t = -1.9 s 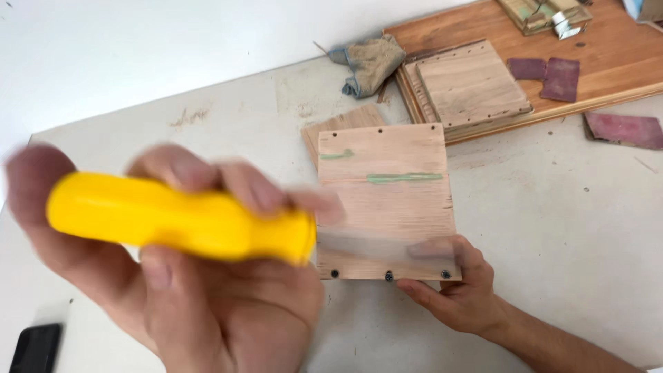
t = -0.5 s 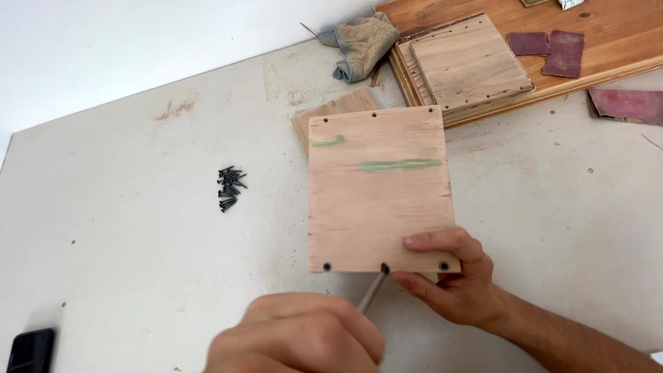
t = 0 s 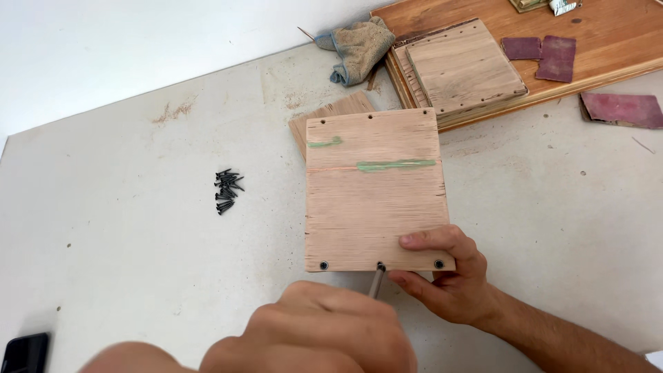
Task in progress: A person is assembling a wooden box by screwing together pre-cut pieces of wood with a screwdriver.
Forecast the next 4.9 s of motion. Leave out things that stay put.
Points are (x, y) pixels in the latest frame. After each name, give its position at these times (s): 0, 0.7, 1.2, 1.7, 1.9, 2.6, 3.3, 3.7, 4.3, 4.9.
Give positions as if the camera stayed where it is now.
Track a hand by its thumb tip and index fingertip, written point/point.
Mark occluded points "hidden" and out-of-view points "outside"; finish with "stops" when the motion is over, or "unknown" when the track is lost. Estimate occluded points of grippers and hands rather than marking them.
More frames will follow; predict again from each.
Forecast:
yellow-handled screwdriver: hidden outside (351, 319) (375, 297) (381, 292) hidden hidden hidden hidden (368, 338)
right hand: (397, 277)/(411, 246) (401, 292)/(408, 249) (410, 272)/(405, 245) (404, 282)/(404, 254) (403, 281)/(404, 255) (403, 273)/(406, 248) (408, 292)/(409, 258) (405, 268)/(402, 250) (412, 272)/(414, 255) (420, 257)/(431, 268)

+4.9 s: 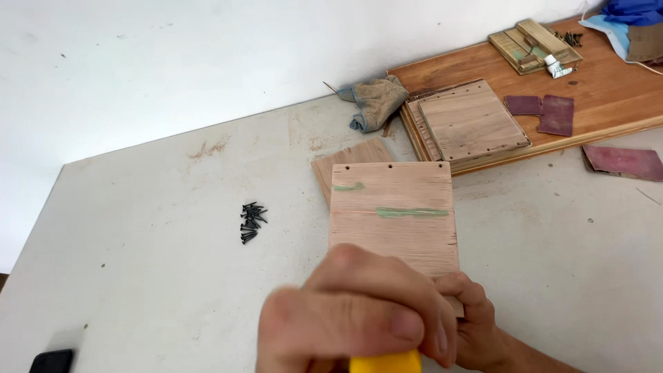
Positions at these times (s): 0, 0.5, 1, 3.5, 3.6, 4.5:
yellow-handled screwdriver: (385, 363) (364, 353) (410, 353) (393, 312) (390, 313) (345, 340)
left hand: (405, 323)/(412, 340) (333, 342)/(380, 319) outside/(464, 363) (322, 307)/(346, 351) (395, 372)/outside (311, 304)/(387, 348)
right hand: (434, 294)/(445, 305) (420, 312)/(422, 288) (432, 307)/(431, 281) (415, 306)/(416, 284) (415, 304)/(417, 283) (413, 318)/(414, 293)

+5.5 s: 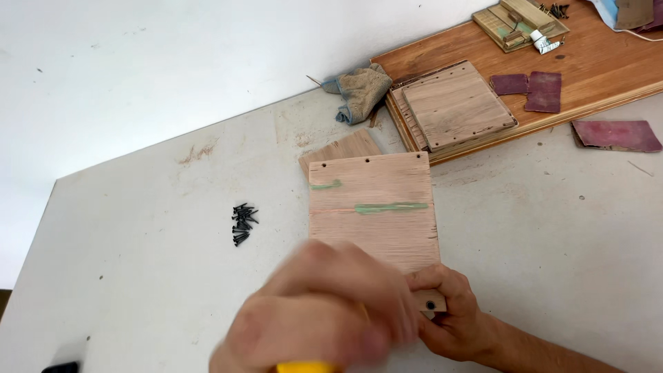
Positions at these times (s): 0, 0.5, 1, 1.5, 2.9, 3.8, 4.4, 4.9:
yellow-handled screwdriver: (308, 366) (308, 362) (309, 357) (309, 352) (361, 322) outside (153, 371) (186, 346)
left hand: (343, 364)/(373, 351) (388, 357)/outside (306, 317)/(289, 349) (272, 354)/(338, 314) (336, 357)/(409, 322) outside outside/(165, 345) outside/(208, 332)
right hand: (403, 311)/(404, 288) (399, 323)/(397, 297) (397, 308)/(398, 285) (399, 326)/(400, 297) (408, 316)/(412, 287) (402, 299)/(401, 277) (405, 291)/(406, 272) (406, 292)/(404, 273)

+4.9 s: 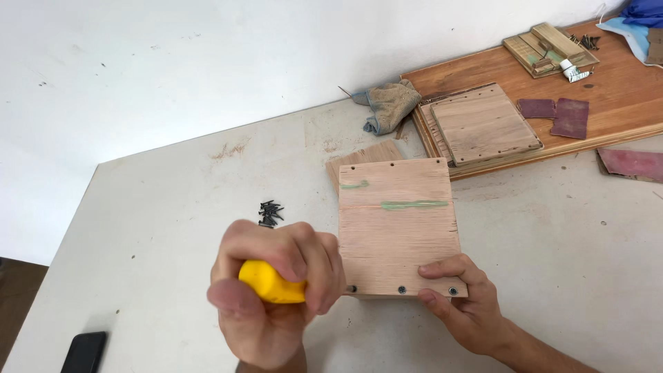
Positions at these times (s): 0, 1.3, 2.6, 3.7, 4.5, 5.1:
yellow-handled screwdriver: (275, 284) (315, 182) stops
screwed plywood assembly with green streaks: (400, 228) (398, 234) (408, 248) (382, 234) (388, 234) (321, 224)
plain plywood panel with drilled holes: (484, 125) (484, 125) (479, 123) (480, 127) (502, 109) (477, 125)
left hand: (213, 288)/(289, 277) (316, 166)/(313, 162) (368, 187)/(371, 166) (360, 181)/(361, 156) (361, 184)/(362, 158) (297, 167)/(304, 143)
right hand: (427, 293)/(427, 274) (431, 297)/(428, 279) (435, 137)/(482, 95) (447, 146)/(474, 113) (463, 123)/(511, 71) (434, 140)/(466, 103)

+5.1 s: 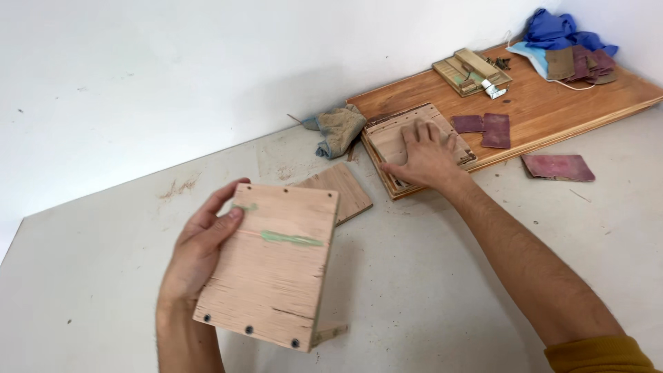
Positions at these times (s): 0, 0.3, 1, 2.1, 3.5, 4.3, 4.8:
screwed plywood assembly with green streaks: (271, 264) (271, 265) (274, 268) (291, 315) (338, 283) (341, 281) (342, 279)
plywood side piece with green edge: (338, 190) (313, 187) (352, 226) (391, 251) (405, 312) (408, 311) (409, 274)
left hand: (239, 210)/(246, 182) (231, 214)/(236, 181) (232, 215)/(239, 183) (251, 241)/(266, 198) (343, 216)/(345, 192) (301, 233)/(308, 227) (305, 232)/(311, 225)
right hand: (378, 163)/(403, 125) (321, 220)/(323, 168) (316, 196)/(326, 188) (377, 211)/(374, 222) (368, 193)/(360, 218) (361, 202)/(367, 223) (370, 187)/(364, 221)

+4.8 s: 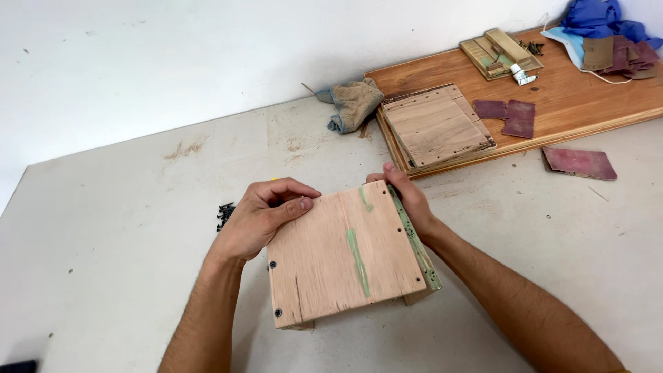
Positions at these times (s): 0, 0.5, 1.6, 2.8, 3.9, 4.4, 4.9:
plywood side piece with green edge: (416, 254) (408, 273) (403, 270) (406, 271) (411, 303) stops
left hand: (312, 203)/(319, 197) (313, 204)/(320, 198) (313, 201)/(319, 196) (314, 200)/(319, 196) (237, 164)/(254, 152) (209, 208)/(219, 203) (208, 216)/(221, 213)
right hand: (383, 164)/(372, 199) (382, 163)/(369, 208) (383, 164)/(372, 202) (383, 164)/(372, 205) (422, 144)/(383, 164) (400, 148)/(397, 159) (415, 134)/(405, 152)

